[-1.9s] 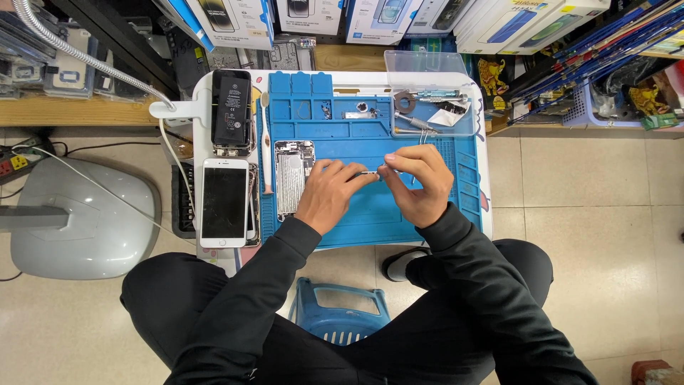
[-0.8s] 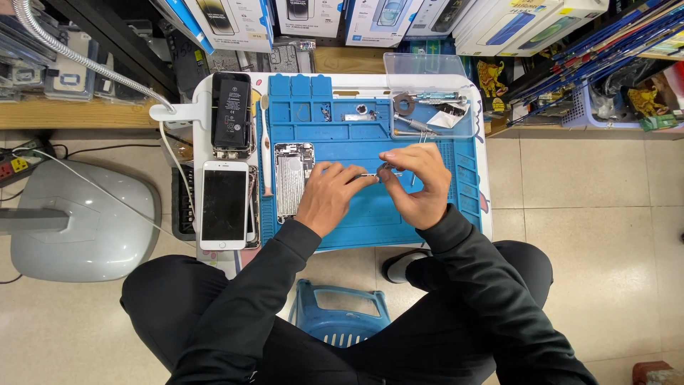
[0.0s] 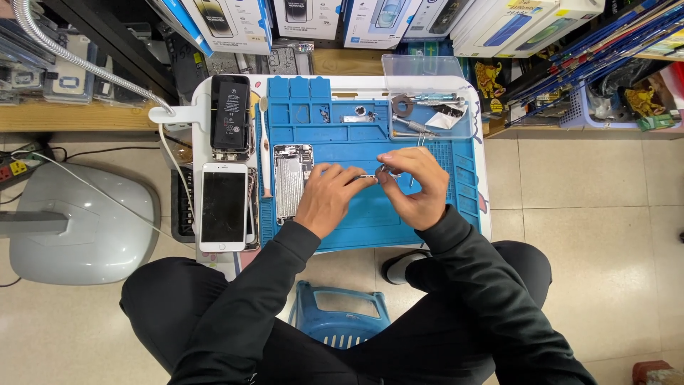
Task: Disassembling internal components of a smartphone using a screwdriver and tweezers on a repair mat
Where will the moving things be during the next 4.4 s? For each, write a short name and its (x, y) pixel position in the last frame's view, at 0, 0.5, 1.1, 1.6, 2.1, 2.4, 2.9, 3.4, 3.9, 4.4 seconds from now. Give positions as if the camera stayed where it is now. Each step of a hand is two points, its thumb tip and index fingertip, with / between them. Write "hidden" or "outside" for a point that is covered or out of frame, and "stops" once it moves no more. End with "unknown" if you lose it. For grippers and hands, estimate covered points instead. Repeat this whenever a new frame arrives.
silver precision screwdriver: (385, 170) (383, 168) (387, 164) (394, 161) (399, 181) (390, 187) (387, 186) (387, 187) (388, 184) (396, 181)
left hand: (354, 181)/(366, 184) (354, 184)/(367, 183) (354, 186)/(368, 183) (354, 188)/(370, 183) (353, 188)/(369, 182) (353, 185)/(361, 185) (355, 193)/(359, 187) (359, 196)/(361, 186) (364, 195)/(363, 185) (364, 197)/(363, 186)
right hand: (379, 171)/(379, 160) (379, 175)/(382, 153) (383, 170)/(391, 144) (390, 167)/(404, 139) (395, 184)/(423, 157) (380, 194)/(402, 170) (380, 192)/(401, 170) (380, 192)/(400, 169) (381, 192)/(400, 168) (388, 185)/(407, 162)

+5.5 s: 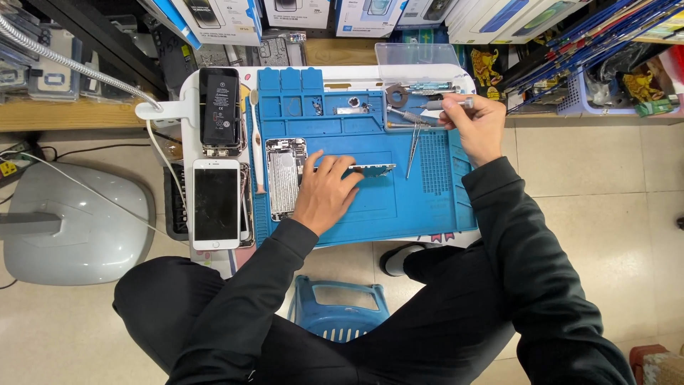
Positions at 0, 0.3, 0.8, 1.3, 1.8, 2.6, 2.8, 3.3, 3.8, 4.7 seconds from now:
silver precision screwdriver: (446, 104) (436, 107) (431, 108) (423, 111) stops
metal tweezers: (413, 152) (413, 152) (413, 152) (413, 152) (409, 161) (411, 182) (392, 191) (385, 196) (386, 196) (475, 168)
right hand: (444, 100)/(445, 94) (435, 105)/(436, 96) (433, 112)/(432, 102) (425, 125)/(422, 121) (422, 153)/(416, 146) (401, 183)/(396, 183) (381, 194)/(379, 191) (374, 196)/(376, 193) (373, 195)/(373, 193) (453, 169)/(452, 166)

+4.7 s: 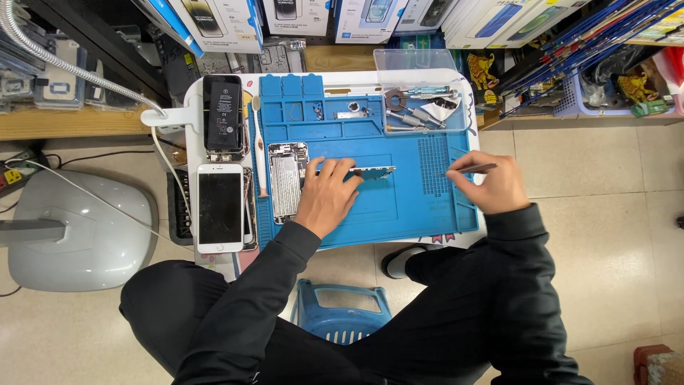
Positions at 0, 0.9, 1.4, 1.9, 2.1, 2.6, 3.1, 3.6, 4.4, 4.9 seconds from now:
silver precision screwdriver: (421, 115) (421, 115) (421, 115) (421, 115) (421, 115) (421, 115) (421, 115) (423, 116) (410, 145) (412, 135)
metal tweezers: (472, 169) (487, 156) (493, 154) (423, 149) (418, 149) (414, 146) (409, 165) stops
left hand: (353, 190)/(356, 183) (354, 190)/(356, 182) (354, 190)/(356, 183) (353, 189)/(356, 181) (353, 190)/(356, 182) (354, 190)/(357, 181) (353, 190)/(357, 182) (351, 186)/(354, 182) (327, 178)/(334, 169) (327, 181)/(325, 178)
right hand: (451, 171)/(450, 168) (475, 161)/(476, 159) (474, 156)/(478, 153) (427, 155)/(421, 149) (421, 154)/(417, 148) (422, 164)/(417, 157) (435, 122)/(436, 120) (426, 120)/(428, 116) (402, 148)/(404, 143) (403, 139)/(406, 137)

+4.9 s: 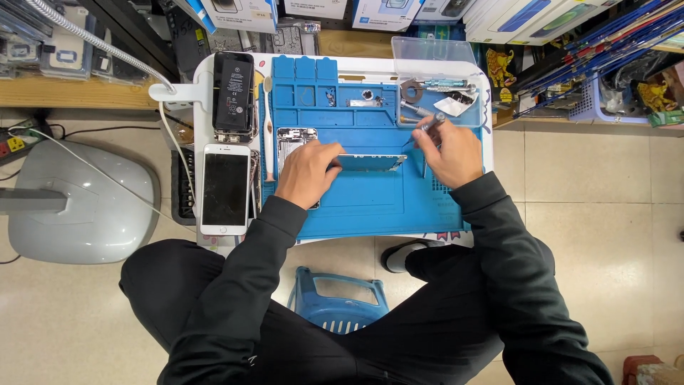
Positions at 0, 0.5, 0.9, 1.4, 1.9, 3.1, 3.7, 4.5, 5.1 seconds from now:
silver precision screwdriver: (427, 127) (424, 137) (419, 138) (419, 137) (418, 136) (415, 139) stops
right hand: (418, 131)/(421, 129) (414, 137)/(415, 135) (408, 142)/(410, 138) (409, 141)/(410, 138) (407, 140)/(407, 128) (412, 136)/(422, 128) stops

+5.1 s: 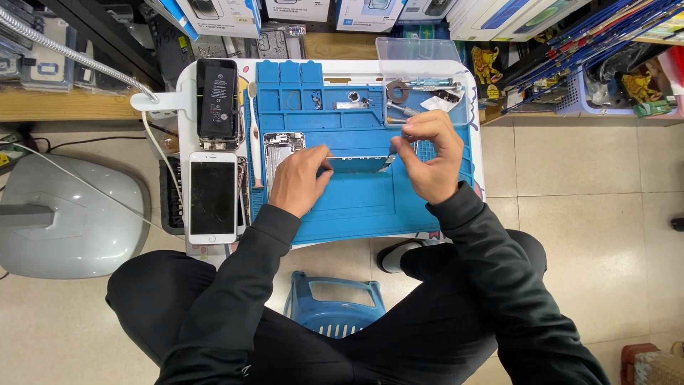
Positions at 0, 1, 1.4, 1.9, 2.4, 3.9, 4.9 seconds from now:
silver precision screwdriver: (400, 141) (395, 130) (398, 129) (413, 124) (450, 92) (432, 104) (432, 104)
metal tweezers: hidden hidden hidden hidden hidden (414, 154) (427, 146)
right hand: (396, 135)/(404, 130) (389, 149)/(402, 107) (392, 147)/(409, 104) (394, 139)/(433, 98) (429, 95)/(474, 64) (414, 145)/(410, 127) (414, 146)/(413, 143)

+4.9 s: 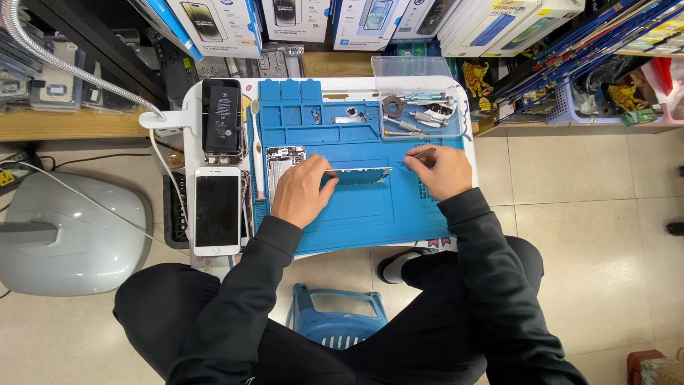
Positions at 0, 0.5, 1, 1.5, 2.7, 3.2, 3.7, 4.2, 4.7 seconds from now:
metal tweezers: (423, 156) (431, 152) (420, 161) (418, 162) (417, 161) (416, 162) (416, 163) (444, 152) (492, 154)
right hand: (411, 157)/(409, 154) (406, 155)/(405, 155) (397, 165)/(399, 168) (396, 165)/(398, 168) (394, 163)/(396, 167) (394, 163)/(397, 167) (394, 164)/(395, 168) (415, 152)/(417, 154) (473, 160)/(474, 162)

